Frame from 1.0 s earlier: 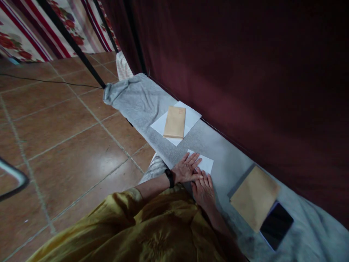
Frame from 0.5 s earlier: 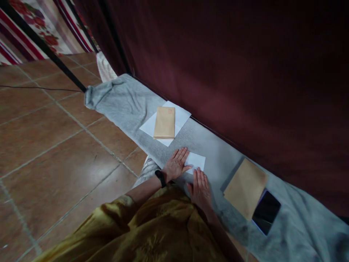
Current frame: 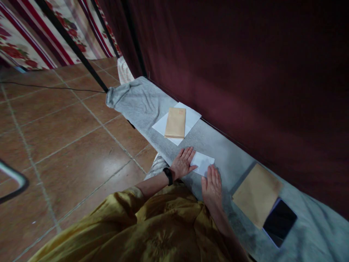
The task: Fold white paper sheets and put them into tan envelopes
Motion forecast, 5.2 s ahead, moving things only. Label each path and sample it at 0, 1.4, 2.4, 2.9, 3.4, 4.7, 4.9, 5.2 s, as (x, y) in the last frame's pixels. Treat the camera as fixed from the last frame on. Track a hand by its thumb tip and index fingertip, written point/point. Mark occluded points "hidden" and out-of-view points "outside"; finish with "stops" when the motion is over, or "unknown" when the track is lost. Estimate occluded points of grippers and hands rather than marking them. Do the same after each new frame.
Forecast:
tan envelope: (176, 122) (171, 120) (193, 156) (196, 161) (195, 161) (194, 163) (194, 164) (191, 162)
left hand: (197, 167)/(195, 152) (167, 128)/(164, 130) (191, 160)/(187, 163) (192, 173)/(201, 154) (193, 172)/(201, 153) (195, 174)/(207, 159) (193, 175)/(207, 161) (189, 178)/(204, 160)
right hand: (202, 178)/(209, 166) (196, 167)/(201, 158) (202, 163)/(199, 160) (208, 169)/(205, 165) (220, 167)/(219, 167) (210, 169)/(209, 171) unknown

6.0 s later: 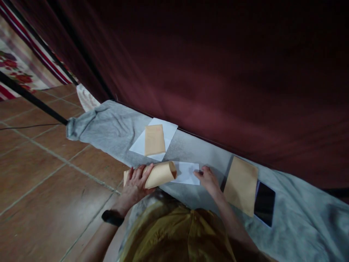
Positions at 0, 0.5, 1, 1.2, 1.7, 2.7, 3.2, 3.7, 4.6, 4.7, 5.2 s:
folded white paper: (185, 173) (184, 173) (187, 171) (188, 171) (188, 172) (198, 173) hidden hidden hidden hidden hidden
tan envelope: (153, 175) (150, 177) (154, 179) (154, 179) (161, 177) (176, 175) (179, 172) (182, 167) (188, 159) stops
left hand: (153, 186)/(153, 166) (151, 188)/(149, 169) (153, 192)/(152, 169) (155, 192)/(154, 168) (162, 189)/(161, 166) (175, 187)/(178, 164) (176, 186)/(179, 163) (171, 183)/(169, 178) unknown

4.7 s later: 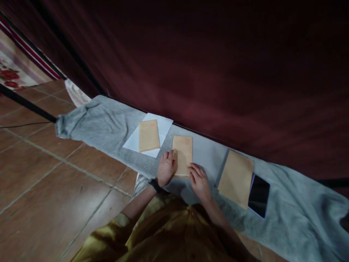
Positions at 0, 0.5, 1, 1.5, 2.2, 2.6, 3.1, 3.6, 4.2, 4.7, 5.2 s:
left hand: (174, 161)/(175, 152) (193, 149)/(192, 140) (188, 169)/(192, 159) (179, 177)/(184, 172) (182, 174)/(187, 166) (195, 156)/(192, 146) (180, 164)/(179, 154) (175, 168)/(175, 157) (180, 168)/(177, 158) (183, 168)/(184, 158) (193, 149)/(192, 141)
right hand: (192, 175)/(187, 169) (190, 174)/(187, 170) (192, 175)/(187, 172) (191, 175)/(187, 172) (187, 186)/(186, 174) (186, 186)/(186, 173) (186, 186)/(183, 174) (183, 181)/(183, 172) (187, 173)/(184, 176) (186, 185)/(185, 173) (186, 184)/(185, 172)

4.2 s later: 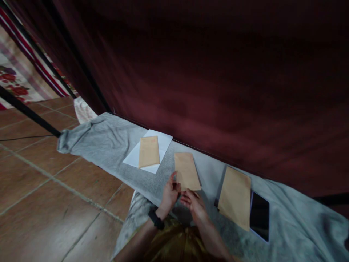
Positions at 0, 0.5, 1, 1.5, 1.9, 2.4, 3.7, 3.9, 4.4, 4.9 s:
left hand: (180, 184)/(177, 173) (183, 185)/(184, 174) (192, 165)/(192, 156) (187, 191)/(190, 179) (185, 212)/(189, 195) (182, 219)/(184, 195) (191, 190)/(193, 178) (190, 200)/(194, 189) (189, 213)/(192, 195) (185, 218)/(187, 197)
right hand: (188, 190)/(184, 193) (186, 204)/(185, 190) (186, 203)/(185, 189) (190, 202)/(187, 188) (184, 181)/(185, 170) (184, 198)/(184, 184) (193, 209)/(191, 195) (193, 210)/(191, 195) (194, 203)/(194, 193) (192, 197)/(192, 187)

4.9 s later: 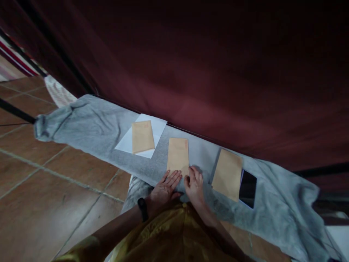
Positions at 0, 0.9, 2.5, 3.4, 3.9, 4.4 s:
tan envelope: (178, 156) (180, 153) (228, 175) stops
tan envelope stack: (143, 137) (143, 137) (142, 136) (122, 142) (145, 140) (147, 144)
white paper sheet: (156, 131) (156, 131) (156, 131) (151, 149) (167, 156) (180, 162)
left hand: (181, 196)/(183, 178) (175, 185)/(180, 173) (139, 145)/(132, 142) (114, 145)/(113, 149) (142, 146)/(139, 149) (140, 151)/(137, 151)
right hand: (187, 178)/(186, 170) (193, 169)/(190, 167) unknown

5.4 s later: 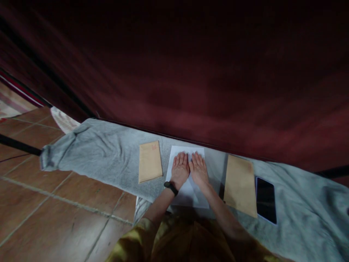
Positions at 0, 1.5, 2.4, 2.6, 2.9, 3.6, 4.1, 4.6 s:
white paper sheet: (188, 176) (186, 174) (185, 172) (185, 168) (187, 161) (191, 153) (190, 174) (187, 177)
left hand: (186, 165)/(186, 156) (172, 208)/(175, 194) (164, 191)/(168, 189) (163, 176)/(163, 177) (169, 158)/(167, 156) (168, 161)/(165, 163) (175, 169)/(171, 166) (179, 173)/(180, 161)
right hand: (191, 163)/(192, 155) (199, 189)/(202, 177) (211, 194)/(204, 184) (209, 191)/(204, 185) (203, 175)/(200, 177) (217, 162)/(215, 165) (207, 158)/(205, 159) (188, 180)/(186, 170)

